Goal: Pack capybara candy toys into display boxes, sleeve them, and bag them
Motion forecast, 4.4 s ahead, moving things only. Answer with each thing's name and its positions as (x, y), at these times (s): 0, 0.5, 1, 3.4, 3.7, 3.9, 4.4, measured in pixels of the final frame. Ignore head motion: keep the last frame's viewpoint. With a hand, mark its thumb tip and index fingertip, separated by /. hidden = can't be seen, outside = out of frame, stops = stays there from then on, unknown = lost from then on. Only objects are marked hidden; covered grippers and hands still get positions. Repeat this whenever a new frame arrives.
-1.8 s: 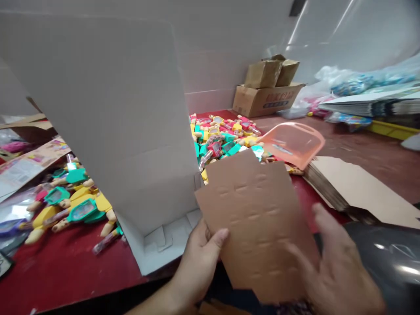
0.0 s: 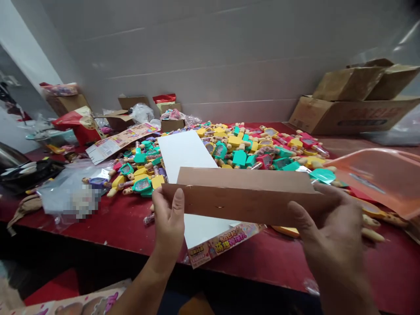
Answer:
cardboard display box with tall lid: (200, 188) (200, 188) (214, 169) (254, 169) (256, 167) (254, 168) (259, 165)
brown slotted cardboard insert: (246, 196) (221, 215) (216, 253) (218, 247) stops
yellow capybara candy toy: hidden hidden hidden hidden (233, 225) (207, 218) (199, 206)
left hand: (180, 190)/(173, 188) (195, 227)/(204, 225) (198, 276)/(199, 256) unknown
right hand: (292, 204)/(309, 186) (257, 193)/(250, 191) (253, 251)/(249, 243) unknown

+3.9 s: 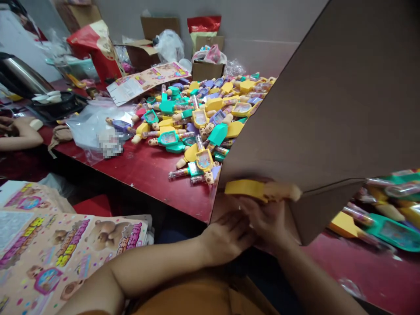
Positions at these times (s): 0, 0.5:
cardboard display box with tall lid: (305, 144) (316, 141)
yellow capybara candy toy: (253, 190) (242, 173)
left hand: (251, 239)/(255, 231) (257, 226)/(264, 222)
right hand: (240, 193)/(242, 187) (233, 173)/(236, 172)

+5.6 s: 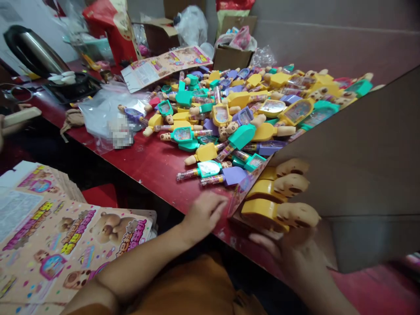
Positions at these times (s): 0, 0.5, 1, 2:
cardboard display box with tall lid: (341, 179) (341, 179) (392, 147) outside
green capybara candy toy: (209, 169) (185, 163) (221, 172) (332, 199)
left hand: (220, 201)/(226, 196) (182, 193)/(182, 182) (232, 212)/(230, 199) (233, 212)/(239, 198)
right hand: (258, 230)/(267, 215) (300, 288)/(301, 274) unknown

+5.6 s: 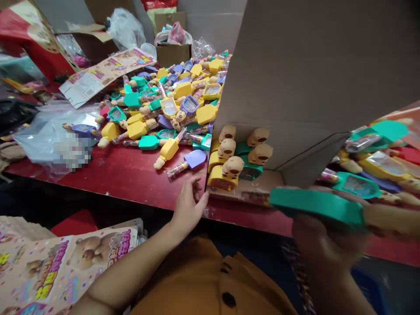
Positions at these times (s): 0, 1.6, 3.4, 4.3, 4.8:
cardboard display box with tall lid: (289, 109) (309, 84) stops
green capybara candy toy: (318, 210) (254, 172) stops
yellow capybara candy toy: (169, 150) (366, 260) (283, 147) stops
yellow capybara candy toy: hidden (169, 135) hidden (291, 174) (286, 169)
purple capybara candy toy: (195, 159) (195, 159) (194, 160) (182, 170) (209, 202)
left hand: (206, 191)/(202, 179) (189, 199)/(182, 183) (186, 173)/(182, 161) (173, 175)/(173, 188) (200, 217)/(204, 214)
right hand: (295, 212)/(317, 199) (355, 250)/(355, 231) unknown

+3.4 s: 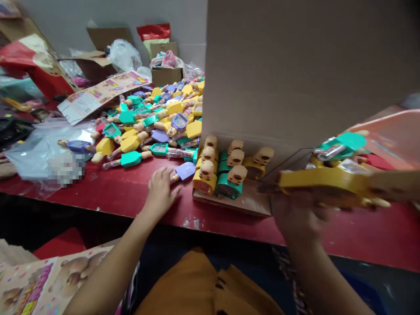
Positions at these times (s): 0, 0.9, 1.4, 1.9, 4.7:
cardboard display box with tall lid: (269, 109) (269, 109) (269, 109) (259, 119) (181, 71)
yellow capybara candy toy: hidden (268, 182) (264, 178) (262, 173) hidden
purple capybara candy toy: (185, 171) (174, 181) (197, 210) hidden (198, 188)
left hand: (177, 184)/(173, 173) (164, 187)/(165, 199) (187, 226)/(193, 224) (196, 191)/(193, 189) (212, 171)/(206, 166)

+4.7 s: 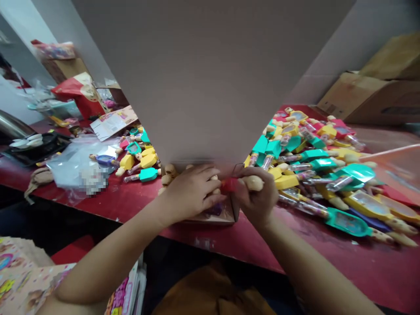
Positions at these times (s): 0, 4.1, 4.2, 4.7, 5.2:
red capybara candy toy: hidden (280, 220) (271, 226) (273, 197) (239, 196)
left hand: (227, 195)/(221, 189) (282, 260)/(282, 280) (274, 251)/(269, 252) (238, 220)/(239, 203) (222, 194)/(221, 189)
right hand: (238, 177)/(242, 175) (270, 238)/(256, 251) (270, 236)/(259, 246) (273, 190)/(285, 185) (242, 190)/(247, 181)

